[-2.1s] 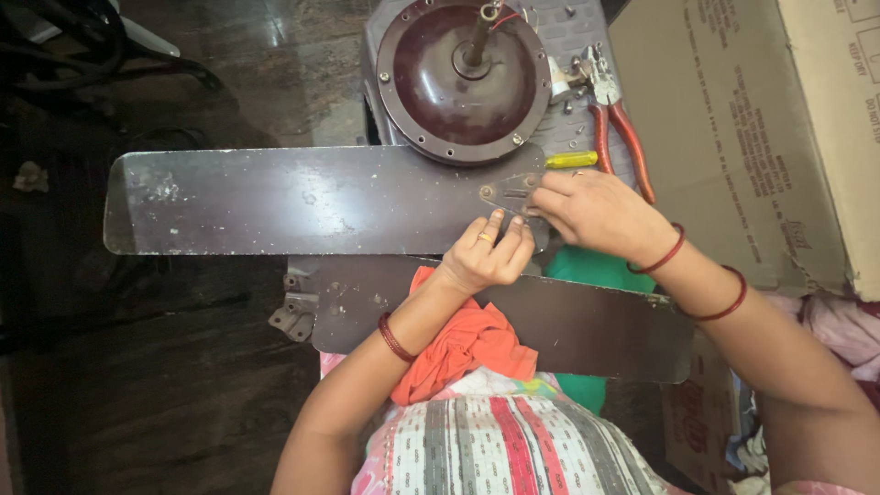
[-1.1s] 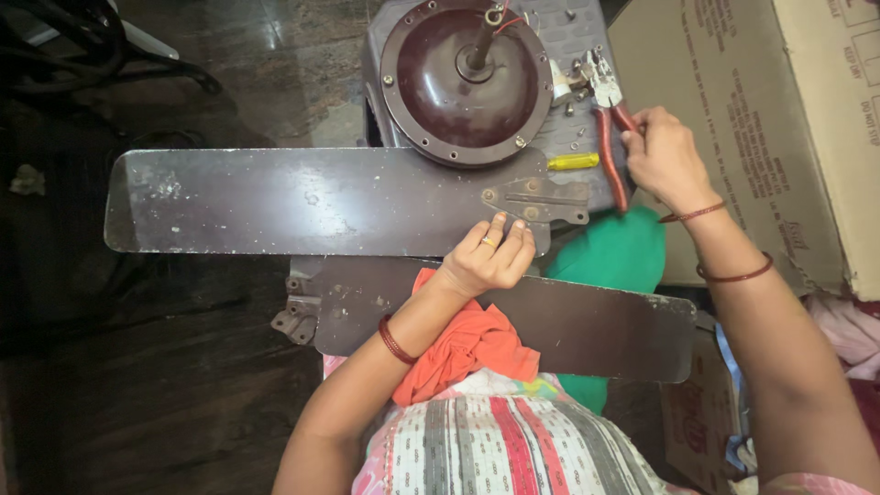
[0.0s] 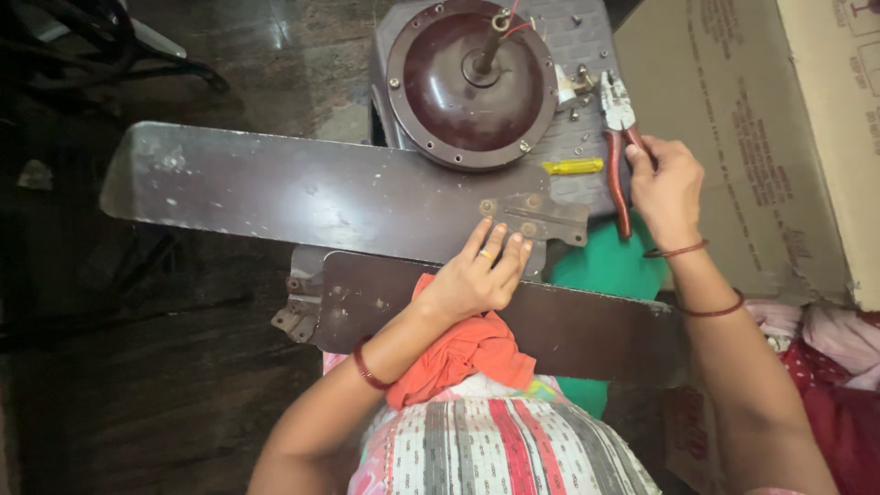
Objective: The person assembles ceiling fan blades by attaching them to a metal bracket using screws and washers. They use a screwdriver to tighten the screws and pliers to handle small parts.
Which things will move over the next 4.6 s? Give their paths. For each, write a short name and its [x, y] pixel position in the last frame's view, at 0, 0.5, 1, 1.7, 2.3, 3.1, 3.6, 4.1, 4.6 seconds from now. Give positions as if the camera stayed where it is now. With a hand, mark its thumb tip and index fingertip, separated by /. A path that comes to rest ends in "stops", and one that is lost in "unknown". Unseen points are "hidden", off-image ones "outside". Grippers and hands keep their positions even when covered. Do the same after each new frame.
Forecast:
brown fan blade with chipped edges: [330, 197] [350, 211] [407, 230] [429, 273] [398, 285] [393, 294] stops
yellow screwdriver: [564, 168] [561, 161] [590, 187] [642, 235] [621, 219] hidden hidden [586, 207] [586, 196]
left hand: [512, 268]/[525, 241] [511, 292]/[542, 251] [532, 162]/[540, 146] [547, 179]/[547, 175] [543, 194]/[550, 154] [544, 273]/[550, 157] stops
right hand: [633, 149]/[640, 139] [581, 174]/[585, 150] [626, 175]/[624, 158] [640, 250]/[649, 231] [627, 242]/[602, 221] [607, 229]/[598, 216] [613, 217]/[616, 209] [592, 215]/[612, 195] [628, 205]/[597, 187]

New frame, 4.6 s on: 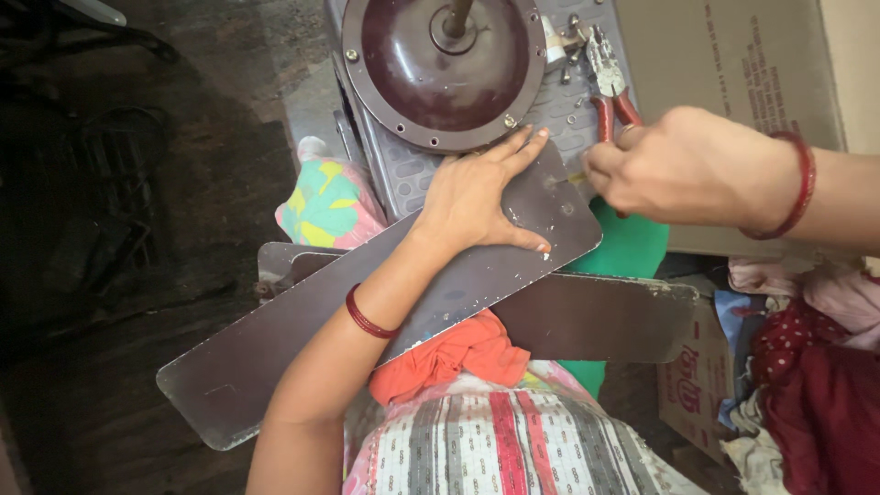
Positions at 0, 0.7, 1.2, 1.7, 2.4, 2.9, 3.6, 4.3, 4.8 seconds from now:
yellow screwdriver: [583, 176] [577, 176] [574, 176] [592, 167] [596, 167] hidden hidden [614, 189] [616, 188]
right hand: [630, 179]/[594, 158] [618, 184]/[616, 167] [622, 199]/[622, 179] [625, 184]/[575, 174] [630, 182]/[579, 175] [613, 190]/[576, 165] [610, 197]/[619, 182] [658, 204]/[600, 191] [659, 211]/[593, 194]

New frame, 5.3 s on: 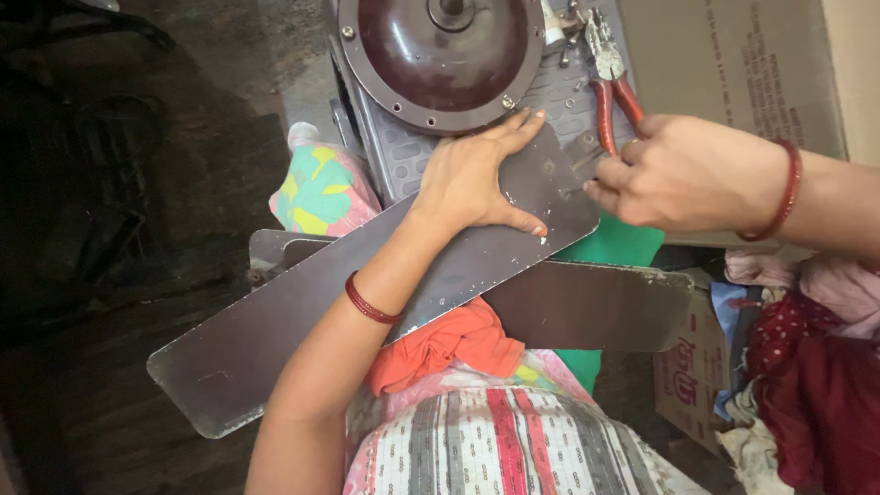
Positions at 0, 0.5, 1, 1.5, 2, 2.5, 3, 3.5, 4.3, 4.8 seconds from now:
yellow screwdriver: [591, 188] [588, 193] [590, 192] [594, 193] [596, 199] [597, 195] [588, 194] [599, 198] [596, 220] [598, 175]
right hand: [641, 198]/[593, 179] [623, 212]/[610, 195] [621, 212]/[598, 193] [647, 200]/[589, 175] [631, 216]/[586, 190] [633, 210]/[587, 181] [631, 204]/[573, 188] [631, 223]/[575, 190] [592, 228]/[575, 208] [618, 198]/[587, 173]

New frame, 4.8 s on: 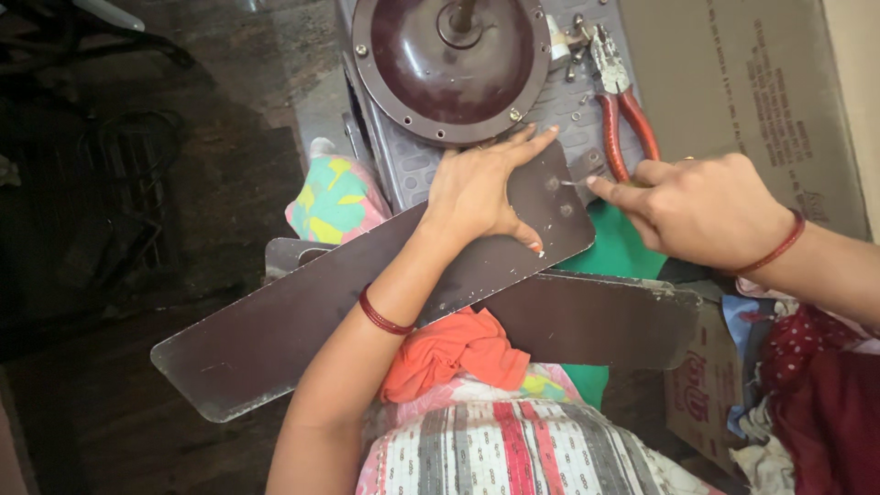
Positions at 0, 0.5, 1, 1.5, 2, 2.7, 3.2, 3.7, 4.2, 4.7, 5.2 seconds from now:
yellow screwdriver: [608, 186] [614, 186] [597, 189] [607, 191] [615, 211] [609, 218] [607, 217] [606, 226] [598, 227] [638, 198] [634, 234]
left hand: [529, 255]/[555, 123] [532, 255]/[555, 125] [533, 256]/[559, 125] [535, 256]/[559, 122] [534, 255]/[559, 125] [533, 255]/[557, 124] [532, 254]/[556, 125] [529, 255]/[560, 126] [528, 253]/[560, 125] [527, 254]/[569, 130] [497, 175]/[474, 153]
right hand: [628, 209]/[597, 184] [629, 213]/[584, 186] [623, 215]/[575, 183] [623, 224]/[580, 183] [634, 225]/[609, 208] [627, 231]/[604, 213] [629, 230]/[598, 213] [628, 253]/[587, 213] [616, 243]/[594, 226] [654, 216]/[637, 201] [597, 238]/[620, 240]

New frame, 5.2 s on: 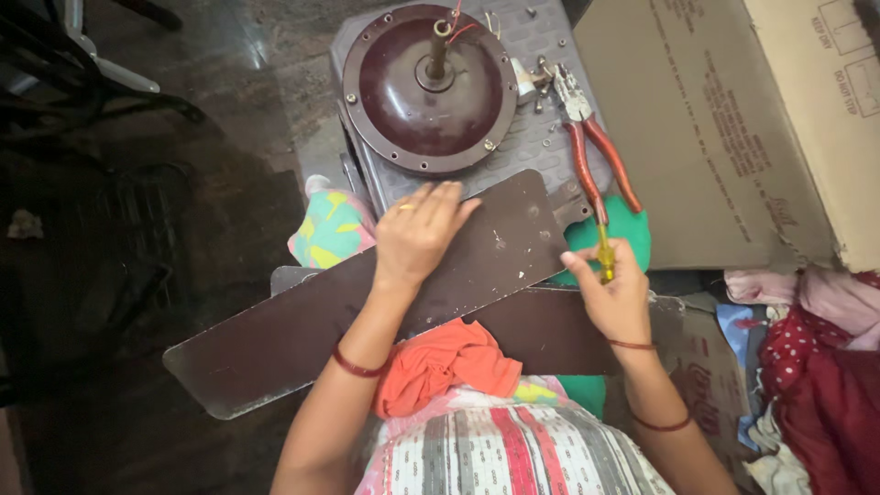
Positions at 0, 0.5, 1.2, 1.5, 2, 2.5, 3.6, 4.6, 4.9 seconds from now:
brown fan blade with chipped edges: [374, 297] [377, 303] [407, 282] [439, 262] [435, 248] [434, 246] [429, 247] [434, 233] [423, 242]
yellow screwdriver: [605, 253] [600, 258] [661, 304] [669, 309] [656, 314] [661, 317] [623, 184] [556, 303] [527, 344]
left hand: [474, 204]/[452, 185] [453, 340]/[405, 233] [465, 339]/[501, 225] [479, 325]/[527, 214] [467, 320]/[518, 217] [454, 322]/[469, 223] [449, 68]/[431, 43] [273, 253]/[254, 243] [271, 223]/[268, 214]
right hand: [572, 259]/[593, 260] [562, 259]/[585, 261] [627, 298]/[644, 309] [632, 304]/[653, 312] [619, 309]/[640, 320] [625, 313]/[645, 321] [563, 211]/[621, 192] [531, 333]/[563, 300] [533, 332]/[536, 323]

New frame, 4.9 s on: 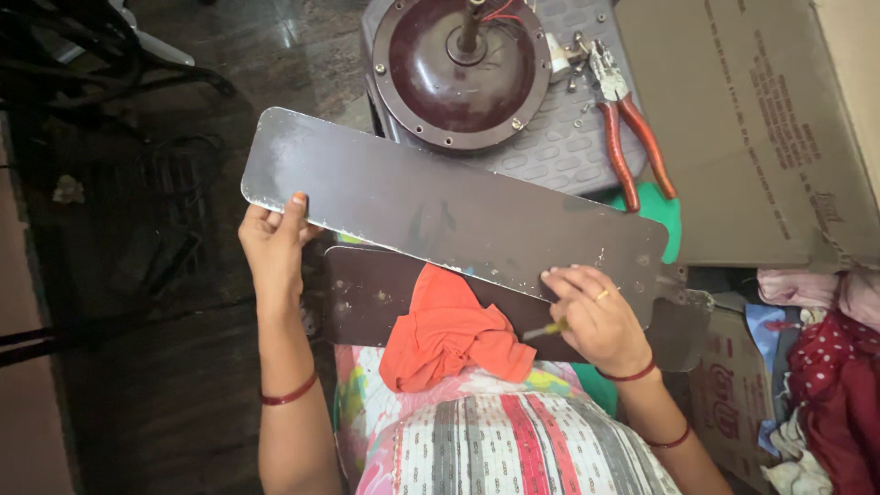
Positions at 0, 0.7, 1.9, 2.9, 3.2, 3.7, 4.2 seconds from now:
brown fan blade with chipped edges: [451, 217] [499, 213] [486, 169] stops
brown fan blade with long scratch: [512, 313] [512, 313] [512, 318] [562, 208] [547, 194] stops
brown fan blade with worn tip: hidden hidden hidden [498, 304] [498, 304] [489, 308] [488, 334]
yellow screwdriver: [550, 329] [606, 340] [560, 305] [596, 105] [599, 109] [553, 294] [556, 282]
orange cloth: [451, 334] [451, 334] [472, 368] [407, 296] [414, 288] [341, 346] [299, 412]
left hand: [296, 196]/[294, 187] [304, 225]/[294, 210] [464, 379]/[484, 341] [441, 277]/[451, 249] [448, 265]/[454, 240] [342, 360]/[326, 313] [297, 396]/[297, 356]
right hand: [557, 316]/[560, 307] [614, 288]/[631, 303] [531, 306]/[560, 299] [565, 144]/[596, 124] [555, 136]/[592, 129] [547, 291]/[563, 287] [529, 301]/[558, 297]

